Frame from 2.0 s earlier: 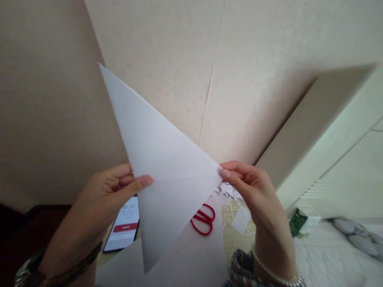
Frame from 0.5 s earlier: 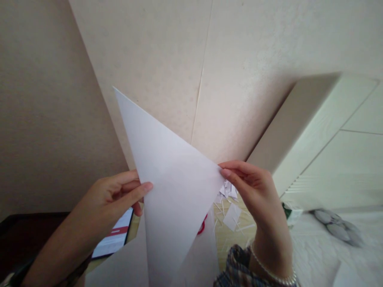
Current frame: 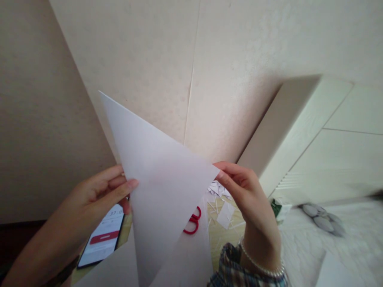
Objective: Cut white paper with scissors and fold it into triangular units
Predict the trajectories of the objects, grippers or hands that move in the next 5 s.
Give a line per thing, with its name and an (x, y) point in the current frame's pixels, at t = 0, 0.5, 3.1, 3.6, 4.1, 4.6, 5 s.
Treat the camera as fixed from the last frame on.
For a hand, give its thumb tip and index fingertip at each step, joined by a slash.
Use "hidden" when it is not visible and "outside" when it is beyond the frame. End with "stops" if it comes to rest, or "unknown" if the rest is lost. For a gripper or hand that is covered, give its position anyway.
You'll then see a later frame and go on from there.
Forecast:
creased white paper square: (159, 177) (169, 174) (193, 182) (190, 226) (195, 227) (205, 228) (172, 206)
left hand: (144, 183)/(131, 190) (172, 212)/(135, 152) (119, 172)/(125, 171) (172, 193)/(179, 182) (175, 228)/(184, 178) (180, 259)/(193, 186) (167, 197)/(171, 180)
right hand: (208, 172)/(198, 177) (209, 167)/(198, 171) (235, 172)/(222, 173) (227, 177)/(208, 182) (223, 178)/(205, 182) (229, 182)/(206, 183) (231, 165)/(230, 146)

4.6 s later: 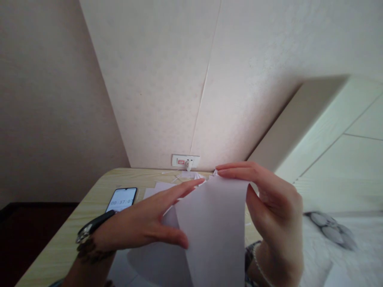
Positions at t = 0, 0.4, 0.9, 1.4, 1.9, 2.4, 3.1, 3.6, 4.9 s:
creased white paper square: (214, 223) (181, 200) (156, 169) (153, 172) (153, 171) (155, 171) (167, 167) (166, 161) (157, 205)
left hand: (189, 249)/(202, 182) (177, 190)/(180, 175) (160, 165)/(151, 156) (162, 175)/(152, 159) (161, 174)/(150, 160) (159, 174)/(149, 159) (161, 170)/(155, 156) (152, 162)/(146, 165) (158, 189)/(167, 198)
right hand: (241, 180)/(220, 179) (243, 164)/(244, 145) (195, 184)/(198, 175) (199, 180)/(200, 182) (199, 178)/(199, 187) (197, 179)/(206, 193) (215, 170)/(218, 184) (207, 176)/(209, 190) (170, 184)/(168, 190)

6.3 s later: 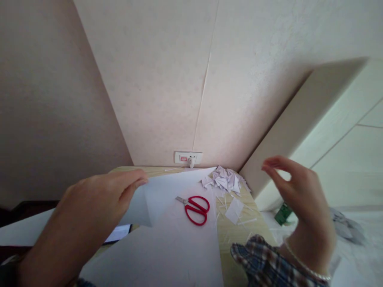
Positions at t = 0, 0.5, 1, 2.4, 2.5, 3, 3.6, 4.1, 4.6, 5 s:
creased white paper square: (150, 199) (176, 202) (204, 140) (164, 212) (167, 212) (181, 200) (223, 187) (169, 142) (167, 160) (151, 179)
left hand: (139, 179)/(145, 193) (162, 187)/(167, 201) (130, 167)/(135, 165) (167, 175)/(169, 170) (170, 177)/(176, 174) (169, 181)/(171, 183) (138, 176)/(136, 182) (119, 157)/(120, 152) unknown
right hand: (261, 163)/(259, 167) (199, 180)/(200, 190) (247, 156)/(249, 167) (177, 188)/(176, 201) (179, 187)/(177, 200) (195, 175)/(193, 185) (240, 160)/(242, 160) (214, 153)/(213, 152) (201, 156)/(201, 156) (229, 163)/(236, 162)

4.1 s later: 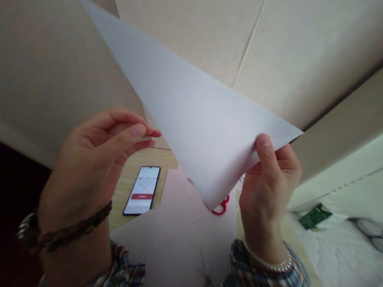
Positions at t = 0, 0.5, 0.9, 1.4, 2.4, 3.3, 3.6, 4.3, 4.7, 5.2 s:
creased white paper square: (200, 120) (196, 142) (178, 161) (201, 180) (209, 171) (243, 178) (224, 176) (216, 187) (182, 181) (207, 147)
right hand: (260, 136)/(259, 135) (239, 139)/(239, 140) (301, 148)/(333, 145) (211, 170)/(205, 173) (242, 161)/(240, 159) (298, 165)/(294, 177) (259, 163)/(257, 175) (225, 172)/(216, 176) (294, 153)/(290, 157) (244, 168)/(235, 172)

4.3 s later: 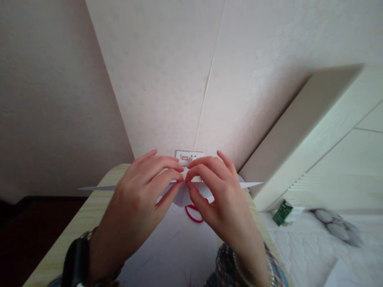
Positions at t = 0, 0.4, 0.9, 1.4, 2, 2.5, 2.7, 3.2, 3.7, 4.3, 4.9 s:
creased white paper square: (183, 194) (155, 192) (176, 162) (188, 153) (190, 160) (186, 162) (192, 165) (197, 164) (198, 162) (193, 167) (191, 172)
left hand: (179, 178)/(183, 183) (134, 166)/(141, 172) (138, 150)/(138, 155) (174, 174)/(159, 131) (169, 178)/(166, 139) (127, 152)/(147, 146) (125, 144)/(150, 152) (152, 159)/(149, 161) (146, 160)/(138, 167) (148, 157)/(148, 161) (152, 162)/(145, 163)
right hand: (190, 181)/(183, 185) (244, 161)/(242, 164) (204, 176)/(200, 180) (218, 163)/(216, 170) (219, 165)/(218, 170) (221, 164)/(223, 148) (225, 162)/(227, 146) (231, 161)/(234, 146) (231, 165)/(234, 160) (229, 165)/(227, 158) (228, 170)/(226, 164)

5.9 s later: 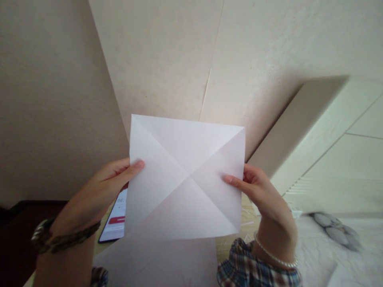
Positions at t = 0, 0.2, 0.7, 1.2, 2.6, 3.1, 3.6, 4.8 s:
creased white paper square: (189, 175) (188, 176) (186, 175) (186, 175) (190, 193) (191, 178) (191, 182) (184, 192)
left hand: (155, 171)/(147, 174) (157, 173)/(149, 176) (155, 171)/(147, 175) (153, 168)/(149, 172) (147, 181)/(151, 176) (141, 184)/(139, 187) (150, 184)/(145, 189) (176, 190)/(181, 179)
right hand: (223, 176)/(222, 174) (220, 178)/(219, 177) (218, 181)/(218, 181) (217, 181)/(217, 180) (233, 178)/(231, 176) (229, 173)/(229, 172) (231, 173)/(234, 177) (230, 164)/(222, 151)

